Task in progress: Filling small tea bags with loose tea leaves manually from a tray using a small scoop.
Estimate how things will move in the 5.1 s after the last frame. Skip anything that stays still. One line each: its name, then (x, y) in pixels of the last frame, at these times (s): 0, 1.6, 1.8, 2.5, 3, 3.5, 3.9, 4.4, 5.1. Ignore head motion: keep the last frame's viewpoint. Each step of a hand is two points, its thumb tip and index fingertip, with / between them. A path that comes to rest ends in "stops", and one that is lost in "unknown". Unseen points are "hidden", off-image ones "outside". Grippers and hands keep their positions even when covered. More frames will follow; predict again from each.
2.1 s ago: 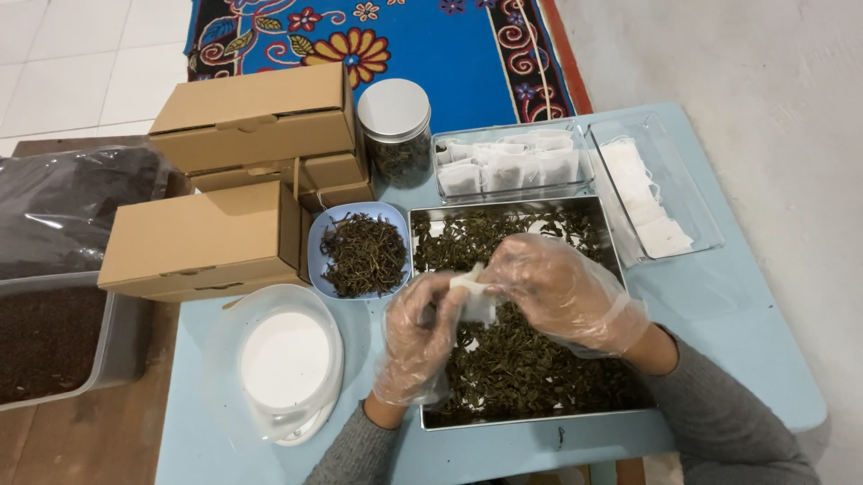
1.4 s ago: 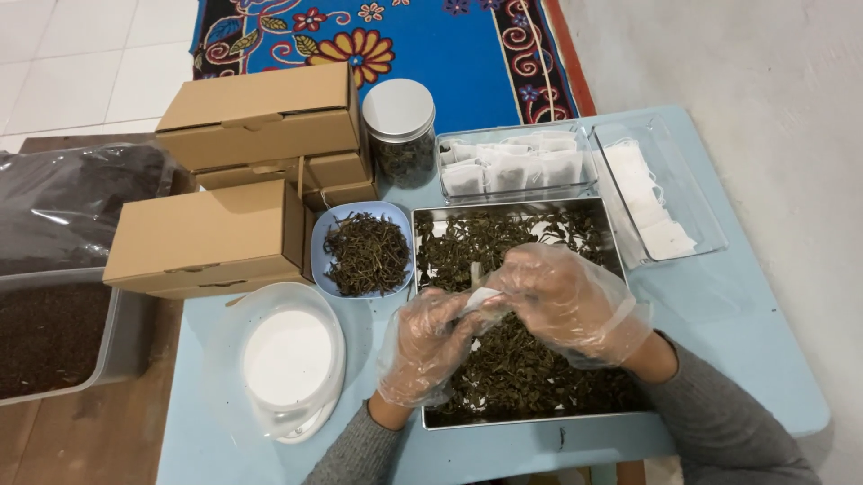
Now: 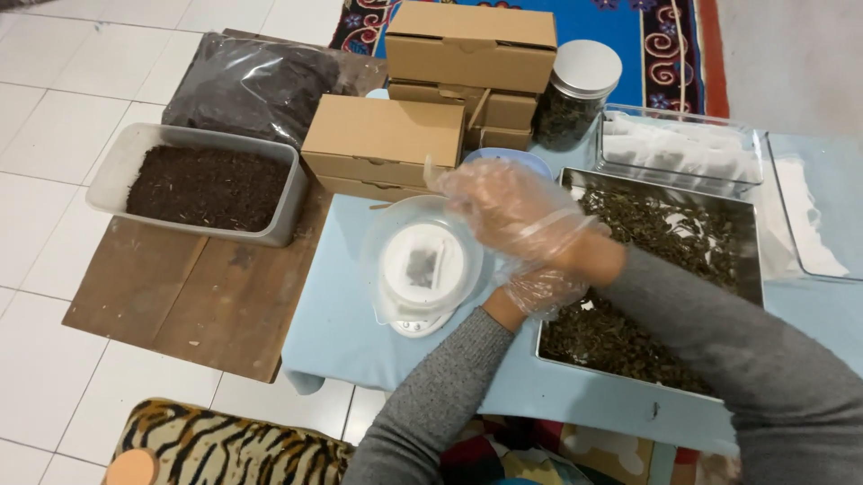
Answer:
small white tea bag: (422, 265) (422, 265) (411, 264) (506, 245) (709, 145) (720, 147) hidden hidden hidden
small white tea bag: hidden hidden hidden hidden hidden hidden hidden (791, 187) (717, 174)
left hand: (569, 265)/(580, 256) (545, 221)/(584, 242) (546, 211)/(581, 232) (544, 208)/(595, 226) (599, 253)/(599, 246) (611, 241)/(609, 234) (606, 240)/(621, 225) (598, 243)/(619, 227) (630, 235)/(636, 222)
right hand: (458, 195)/(451, 197) (416, 208)/(442, 242) (409, 272)/(407, 233) (513, 248)/(487, 231) (711, 149)/(702, 137) (710, 153)/(715, 136) (785, 194)/(792, 187) (786, 199)/(796, 195) (746, 168)/(735, 171)

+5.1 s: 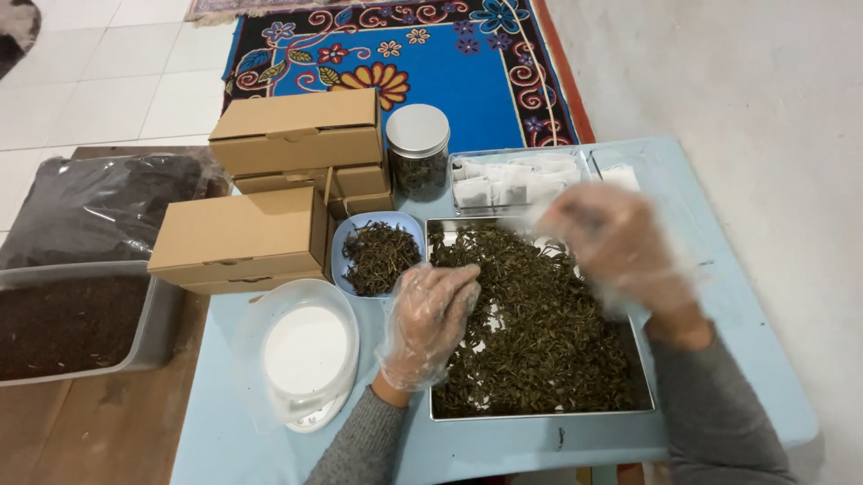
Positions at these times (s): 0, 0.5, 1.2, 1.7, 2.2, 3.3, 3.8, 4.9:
small white tea bag: (537, 216) (488, 276) (470, 278) (472, 287) (469, 295) (458, 280) (458, 280) (469, 288)
left hand: (473, 288)/(477, 274) (496, 304)/(492, 290) (475, 294)/(477, 293) (475, 297)/(479, 299) (494, 302)/(464, 258) (477, 284)/(459, 276) (480, 286)/(461, 275) (484, 293)/(468, 287)
right hand: (556, 207)/(550, 210) (490, 286)/(490, 288) (484, 290)/(488, 285) (492, 282)/(489, 283) (495, 296)/(481, 290) (546, 317)/(530, 271) (545, 268)/(548, 271) (529, 282)/(521, 276)

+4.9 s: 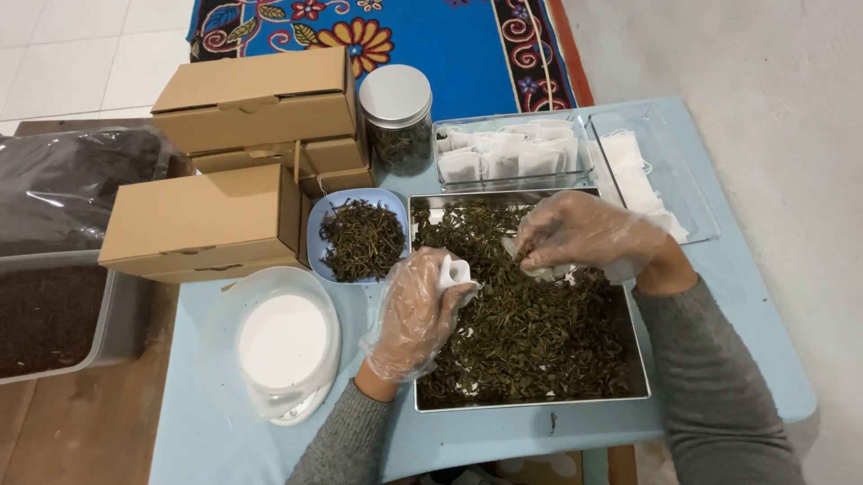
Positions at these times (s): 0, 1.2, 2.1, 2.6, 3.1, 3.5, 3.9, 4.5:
small white tea bag: (454, 275) (461, 276) (463, 276) (459, 276) (461, 275) (462, 276) (465, 279) (474, 285)
left hand: (470, 280)/(453, 273) (473, 287)/(459, 272) (478, 291)/(463, 271) (477, 289)/(461, 270) (477, 288)/(460, 274) (476, 289)/(460, 274) (476, 291)/(463, 274) (486, 300)/(474, 284)
right hand: (520, 267)/(511, 259) (551, 272)/(547, 276) (548, 233)/(543, 231) (550, 282)/(551, 272) (565, 296)/(566, 292) (557, 272)/(553, 274) (533, 264)/(524, 264) (503, 284)/(500, 283)

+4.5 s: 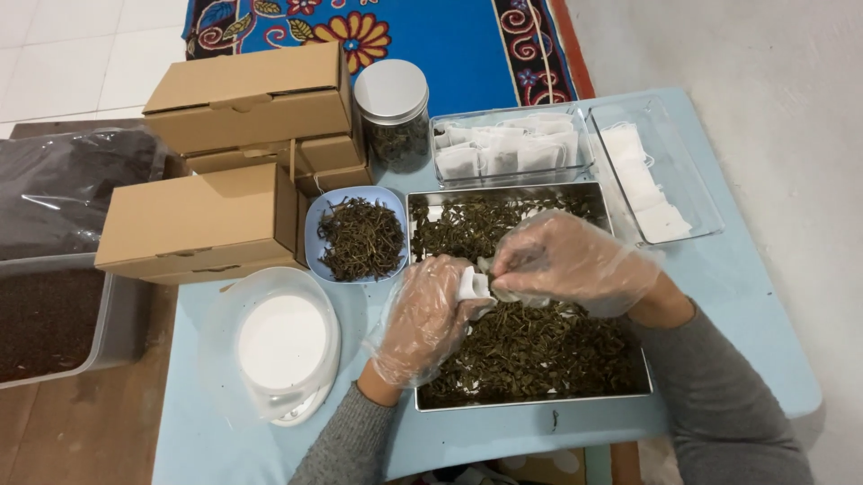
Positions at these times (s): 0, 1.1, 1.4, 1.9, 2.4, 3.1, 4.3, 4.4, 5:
small white tea bag: (472, 284) (466, 284) (456, 278) (474, 273) (470, 307) (464, 278) (431, 270) stops
left hand: (484, 300)/(472, 283) (480, 296)/(470, 272) (472, 289)/(459, 271) (467, 287)/(471, 269) (461, 285)/(465, 299) (477, 288)/(468, 273) (448, 280)/(432, 262) (442, 279)/(425, 259) (435, 271)/(431, 266)
right hand: (501, 283)/(498, 282) (492, 263)/(484, 258) (476, 286)/(472, 285) (499, 250)/(495, 254) (490, 315)/(496, 324) (502, 285)/(491, 292) (527, 235)/(508, 234) (532, 250)/(526, 258) (525, 278)/(518, 277)

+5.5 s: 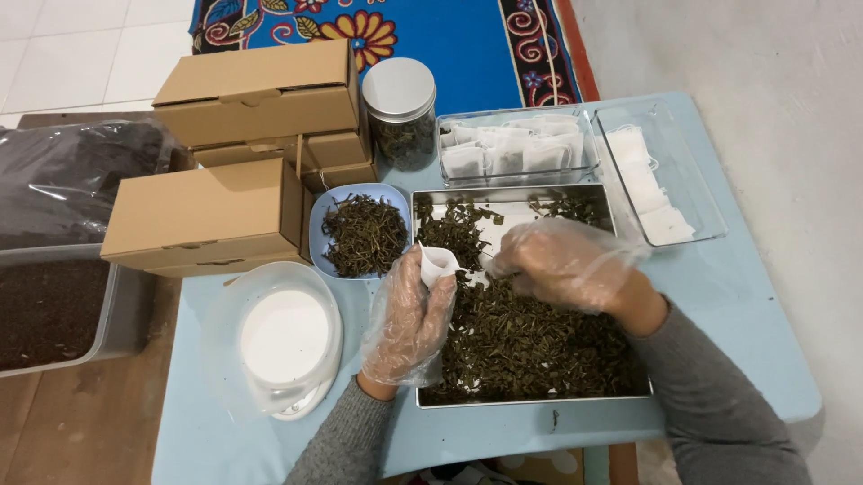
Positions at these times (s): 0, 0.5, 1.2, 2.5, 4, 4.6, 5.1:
small white tea bag: (437, 267) (443, 265) (472, 273) (481, 282) (476, 282) (464, 279) (457, 268)
left hand: (452, 280)/(439, 262) (461, 289)/(448, 265) (479, 287)/(470, 273) (488, 297)/(480, 281) (487, 295)/(479, 281) (484, 289)/(467, 271) (473, 276)/(462, 261)
right hand: (505, 298)/(481, 293) (511, 271)/(512, 275) (530, 267)/(534, 262) (520, 272)/(519, 270) (511, 274)/(506, 276) (490, 263)/(486, 265) (491, 263)/(486, 269)

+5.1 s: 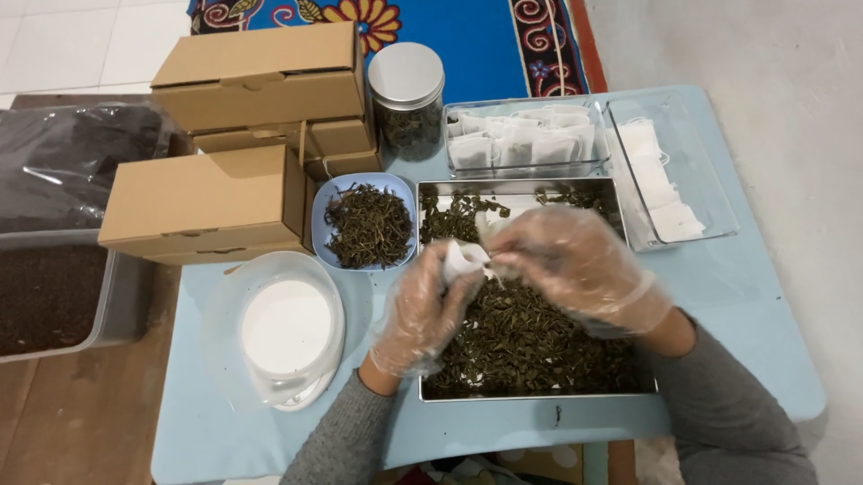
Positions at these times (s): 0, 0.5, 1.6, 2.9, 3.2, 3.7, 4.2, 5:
small white tea bag: (462, 261) (452, 252) (442, 247) (482, 274) (479, 273) (468, 269) (477, 252) (483, 280)
left hand: (478, 270)/(468, 255) (467, 260)/(459, 251) (458, 257)/(452, 248) (494, 284)/(486, 268) (492, 284)/(484, 268) (485, 279)/(476, 262) (475, 271)/(472, 256) (474, 275)/(479, 268)
right hand: (497, 257)/(493, 264) (497, 317)/(482, 319) (513, 291)/(497, 290) (512, 256)/(510, 254) (505, 257)/(506, 257) (494, 275)/(489, 268) (513, 257)/(512, 245) (517, 270)/(503, 274)

